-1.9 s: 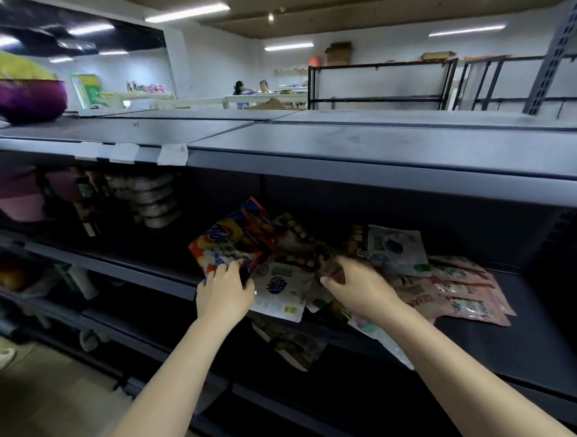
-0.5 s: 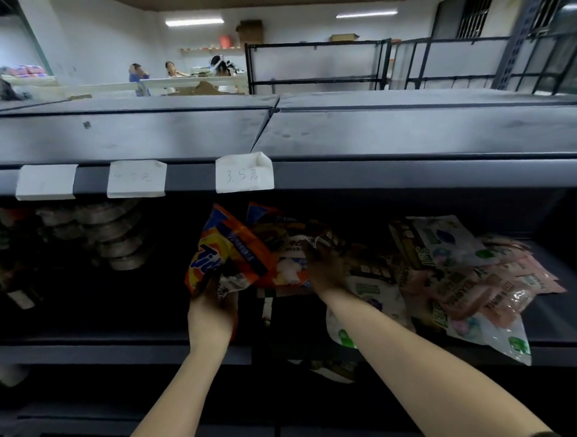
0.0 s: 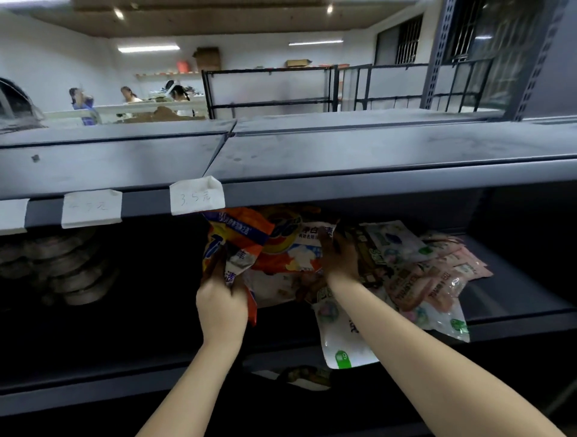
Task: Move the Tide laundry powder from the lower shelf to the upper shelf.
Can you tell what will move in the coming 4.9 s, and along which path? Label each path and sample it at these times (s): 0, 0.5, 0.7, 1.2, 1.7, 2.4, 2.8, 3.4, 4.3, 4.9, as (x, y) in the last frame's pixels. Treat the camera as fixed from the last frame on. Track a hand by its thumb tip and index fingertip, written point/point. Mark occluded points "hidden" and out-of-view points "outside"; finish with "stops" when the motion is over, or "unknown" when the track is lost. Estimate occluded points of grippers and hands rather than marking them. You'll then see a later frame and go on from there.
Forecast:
orange Tide laundry powder bag: (234, 252) (337, 244) (396, 249) outside outside outside outside outside outside outside
orange Tide laundry powder bag: (290, 243) (443, 262) (551, 271) outside outside outside outside outside outside outside
left hand: (231, 272)/(229, 256) (343, 271)/(336, 250) (417, 279)/(402, 251) outside outside outside outside outside outside outside
right hand: (322, 228)/(315, 231) (484, 248)/(491, 288) outside outside unknown

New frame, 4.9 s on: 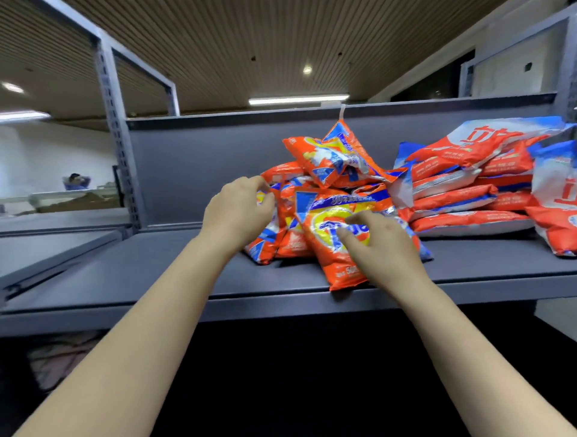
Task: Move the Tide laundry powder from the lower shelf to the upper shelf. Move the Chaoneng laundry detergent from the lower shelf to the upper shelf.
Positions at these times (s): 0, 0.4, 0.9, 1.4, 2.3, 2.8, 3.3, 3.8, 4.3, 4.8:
left hand: (268, 191)/(269, 186) (155, 258)/(160, 254) outside outside outside outside outside outside outside outside
right hand: (338, 227)/(345, 221) (246, 269)/(254, 253) outside/(18, 368) outside outside outside/(1, 363) outside outside outside outside

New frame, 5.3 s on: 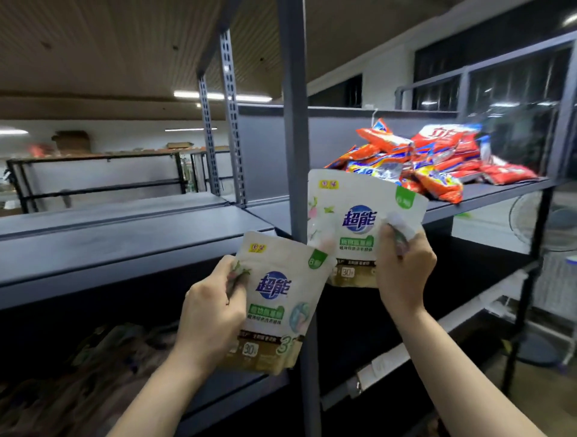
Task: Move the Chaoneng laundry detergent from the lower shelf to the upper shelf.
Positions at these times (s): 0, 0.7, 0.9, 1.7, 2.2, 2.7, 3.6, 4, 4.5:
white Chaoneng detergent pouch: (272, 302) (320, 213) (310, 187) (319, 195) stops
white Chaoneng detergent pouch: (361, 230) (333, 181) (331, 197) stops
left hand: (245, 280)/(250, 278) (326, 184)/(330, 188) (318, 168)/(321, 169) (333, 186)/(325, 190) (371, 194)/(359, 206) (218, 309)/(206, 325) outside outside outside
right hand: (389, 220)/(389, 217) (351, 180)/(351, 179) (349, 191)/(344, 191) (363, 198)/(358, 197) (378, 197)/(372, 195) (296, 296)/(293, 290) (162, 383)/(168, 378) (152, 362)/(155, 356) (77, 370)/(76, 363)

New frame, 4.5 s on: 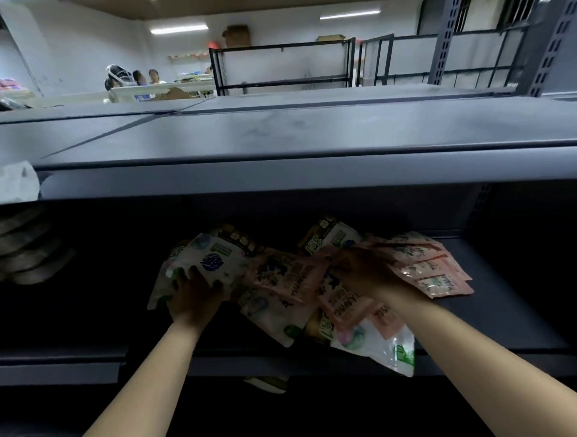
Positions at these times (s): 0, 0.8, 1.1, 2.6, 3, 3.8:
white Chaoneng detergent pouch: (208, 262) (155, 254) (124, 273) outside outside outside
white Chaoneng detergent pouch: hidden (198, 275) (191, 274) outside hidden outside
left hand: (219, 278)/(190, 265) (136, 245)/(123, 242) (102, 270)/(89, 260) outside unknown
right hand: (329, 263)/(322, 255) (228, 276)/(236, 282) (195, 287)/(227, 267) unknown

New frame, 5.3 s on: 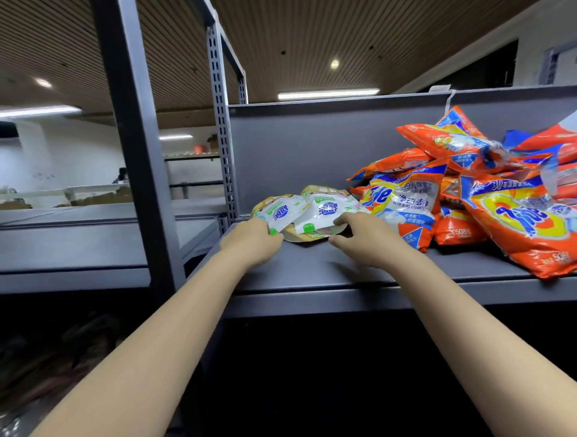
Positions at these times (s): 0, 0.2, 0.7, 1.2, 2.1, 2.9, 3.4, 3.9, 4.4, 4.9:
white Chaoneng detergent pouch: hidden hidden hidden outside outside outside outside (32, 399) (61, 403) (193, 295)
white Chaoneng detergent pouch: hidden hidden hidden (35, 422) (35, 422) (89, 369) (42, 374) outside (35, 411) (273, 279)
left hand: (276, 232)/(268, 234) (279, 238)/(274, 235) (75, 360)/(82, 359) outside outside outside outside outside outside (70, 214)/(44, 250)
right hand: (330, 234)/(334, 220) (318, 245)/(322, 228) (141, 347)/(174, 311) outside (38, 420)/(94, 402) (115, 344)/(130, 332) (76, 342)/(80, 344) (21, 351)/(38, 348) (90, 336)/(88, 351) (292, 207)/(294, 213)

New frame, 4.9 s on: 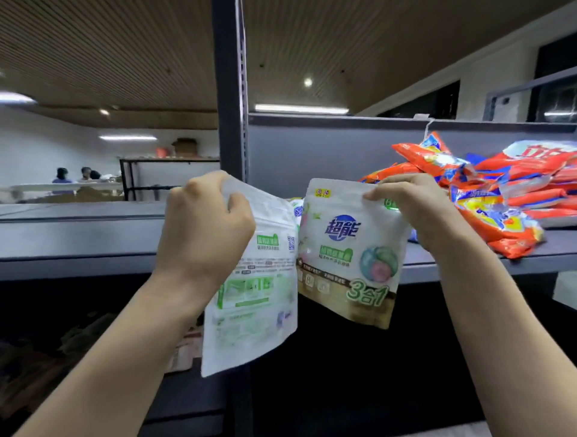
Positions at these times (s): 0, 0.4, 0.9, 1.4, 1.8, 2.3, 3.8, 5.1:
white Chaoneng detergent pouch: (252, 275) (285, 212) (280, 214) (280, 217) (288, 213) (288, 213) (288, 213) hidden
white Chaoneng detergent pouch: (350, 250) (351, 202) (348, 212) (349, 213) (347, 214) (347, 214) hidden hidden
white Chaoneng detergent pouch: (97, 327) (97, 327) (97, 327) (97, 327) (97, 327) (97, 327) (97, 327) (70, 331)
left hand: (227, 191)/(224, 215) (284, 140)/(288, 152) (322, 199)/(318, 200) (313, 229)/(299, 220) (310, 221)/(302, 222) (283, 258)/(272, 264) outside outside
right hand: (364, 197)/(365, 201) (370, 175)/(382, 174) (357, 229)/(345, 215) (349, 231)/(343, 216) (350, 226)/(348, 213) (312, 262)/(313, 259) (64, 359)/(77, 358) (76, 335)/(106, 315)

